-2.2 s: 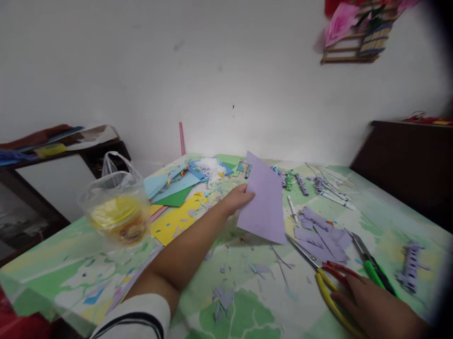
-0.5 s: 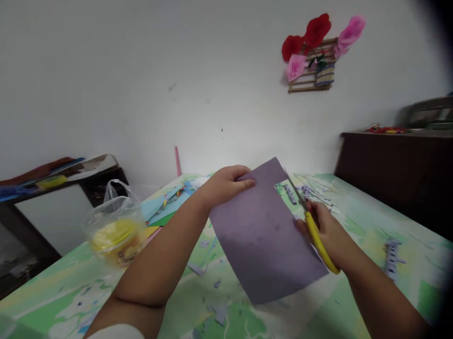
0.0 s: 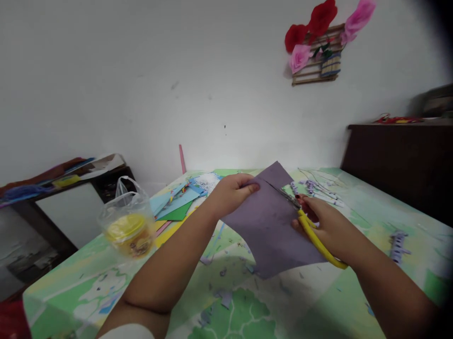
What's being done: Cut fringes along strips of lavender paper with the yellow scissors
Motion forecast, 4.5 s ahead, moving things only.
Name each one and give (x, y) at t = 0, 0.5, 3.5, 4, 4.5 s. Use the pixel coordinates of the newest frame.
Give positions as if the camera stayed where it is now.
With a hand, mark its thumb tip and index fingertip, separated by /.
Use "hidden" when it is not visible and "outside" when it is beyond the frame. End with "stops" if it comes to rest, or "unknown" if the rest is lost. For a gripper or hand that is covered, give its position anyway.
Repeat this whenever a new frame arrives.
yellow and red scissors: (302, 214) (297, 214) (359, 276) (317, 239) (294, 239)
large lavender paper sheet: (273, 224) (265, 223) (209, 249) stops
small lavender paper strip: hidden hidden (278, 231) (292, 251) (279, 243)
left hand: (259, 186)/(259, 190) (253, 188)/(251, 194) (282, 229)/(277, 226) (284, 263)/(291, 254) (281, 246)/(282, 244)
right hand: (291, 219)/(293, 208) (282, 221)/(293, 217) (348, 277)/(340, 291) (294, 242)/(295, 244) (277, 240)/(278, 249)

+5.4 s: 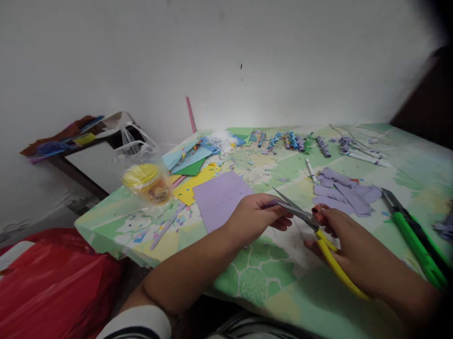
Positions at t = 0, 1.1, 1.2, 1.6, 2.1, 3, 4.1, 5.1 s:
yellow and red scissors: (319, 233) (321, 244) (321, 244) (324, 244) (324, 240) (320, 244) stops
small lavender paper strip: (281, 202) (275, 212) (275, 211) (277, 218) (277, 219) (278, 213) (279, 223) (280, 216)
left hand: (293, 209)/(290, 213) (289, 222)/(285, 232) (290, 221)/(284, 234) (288, 229)/(282, 239) (289, 232)/(285, 238) (283, 221)/(281, 233) (294, 240)/(282, 243) (283, 225)/(280, 238)
right hand: (302, 241)/(309, 219) (303, 252)/(308, 240) (302, 252)/(308, 238) (305, 250)/(310, 235) (308, 250)/(315, 234) (303, 253)/(301, 228) (305, 250)/(306, 230) (303, 251)/(302, 229)

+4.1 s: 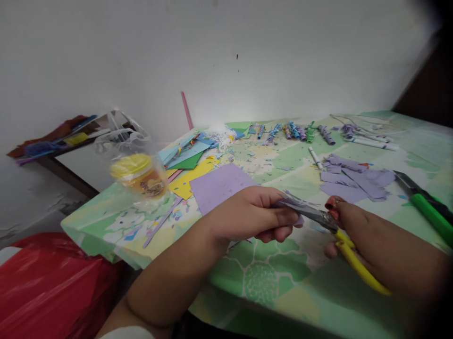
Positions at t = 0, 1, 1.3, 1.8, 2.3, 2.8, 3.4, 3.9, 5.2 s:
yellow and red scissors: (338, 232) (335, 231) (332, 229) (335, 228) (331, 231) (332, 229) (331, 220) (322, 218) (329, 223)
small lavender paper strip: (292, 204) (291, 199) (290, 200) (282, 191) (289, 197) (291, 199) (277, 185) (275, 185) (280, 193)
left hand: (311, 222)/(296, 227) (295, 208)/(293, 223) (300, 215)/(292, 225) (289, 200)/(292, 212) (293, 207)/(295, 224) (304, 214)/(294, 224) (282, 192)/(281, 208) (278, 195)/(276, 211) (292, 208)/(287, 218)
right hand: (319, 239)/(318, 218) (316, 240)/(313, 217) (317, 237)/(316, 219) (317, 239)/(313, 211) (313, 240)/(308, 217) (316, 235)/(315, 219) (311, 231)/(307, 201) (305, 230)/(301, 206) (309, 234)/(311, 212)

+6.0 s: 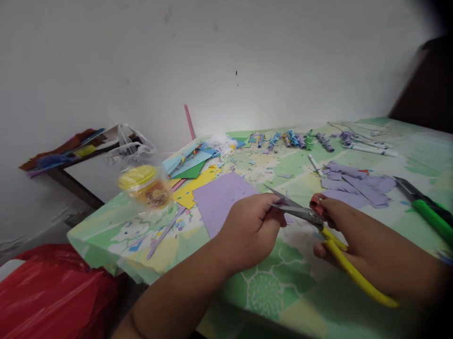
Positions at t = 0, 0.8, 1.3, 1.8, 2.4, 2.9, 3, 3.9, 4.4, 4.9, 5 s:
yellow and red scissors: (324, 230) (324, 233) (324, 225) (317, 230) (315, 232) (315, 231) (314, 230) (318, 236) stops
small lavender paper strip: (283, 202) (279, 199) (280, 198) (274, 196) (273, 200) (272, 203) (271, 200) (276, 201) (277, 202) (275, 201) (269, 197)
left hand: (274, 213)/(284, 225) (286, 206)/(282, 221) (291, 204)/(285, 213) (280, 203)/(275, 219) (280, 211)/(273, 219) (282, 208)/(277, 217) (281, 208)/(276, 215) (278, 212)/(276, 227) (281, 211)/(278, 223) (284, 212)/(281, 221) (282, 207)/(275, 217)
right hand: (308, 244)/(305, 216) (307, 243)/(305, 222) (307, 235)/(310, 220) (304, 240)/(299, 221) (302, 244)/(303, 233) (301, 242)/(303, 230) (300, 240)/(301, 227) (304, 247)/(297, 224) (304, 247)/(303, 232) (305, 244)/(302, 222) (305, 244)/(300, 220)

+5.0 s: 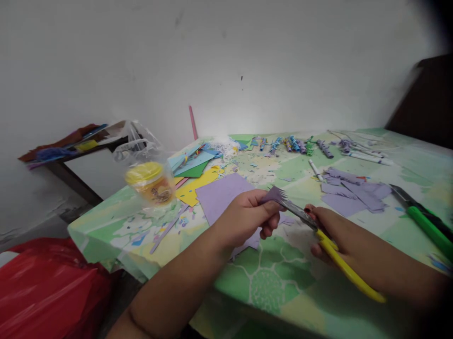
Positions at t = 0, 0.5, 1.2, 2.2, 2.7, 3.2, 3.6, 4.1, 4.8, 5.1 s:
yellow and red scissors: (319, 233) (318, 235) (320, 233) (320, 239) (320, 237) (319, 236) (321, 240) (324, 242) (321, 243) (320, 244)
small lavender paper strip: (275, 196) (281, 202) (280, 200) (284, 202) (283, 204) (284, 202) (286, 205) (285, 210) (284, 206) (284, 206)
left hand: (287, 205)/(279, 214) (283, 212)/(280, 223) (287, 211)/(283, 217) (282, 212)/(287, 222) (285, 216)/(287, 224) (278, 213)/(277, 227) (283, 217)/(278, 233) (297, 219)/(290, 232) (284, 218)/(277, 234) (293, 217)/(287, 230)
right hand: (305, 243)/(301, 221) (303, 244)/(299, 226) (305, 242)/(306, 227) (303, 248)/(300, 227) (303, 246)/(308, 232) (305, 244)/(301, 220) (304, 247)/(299, 225) (305, 248)/(301, 225) (303, 252)/(296, 227) (303, 253)/(297, 232)

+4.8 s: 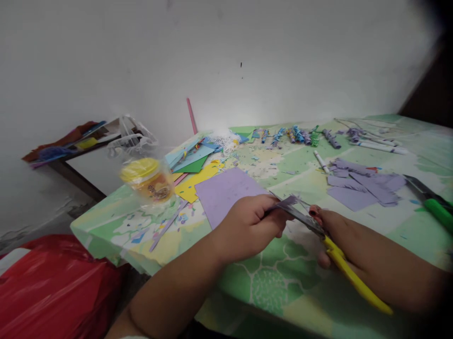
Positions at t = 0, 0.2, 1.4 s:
left hand: (287, 216)/(280, 234) (298, 216)/(291, 229) (290, 212)/(281, 230)

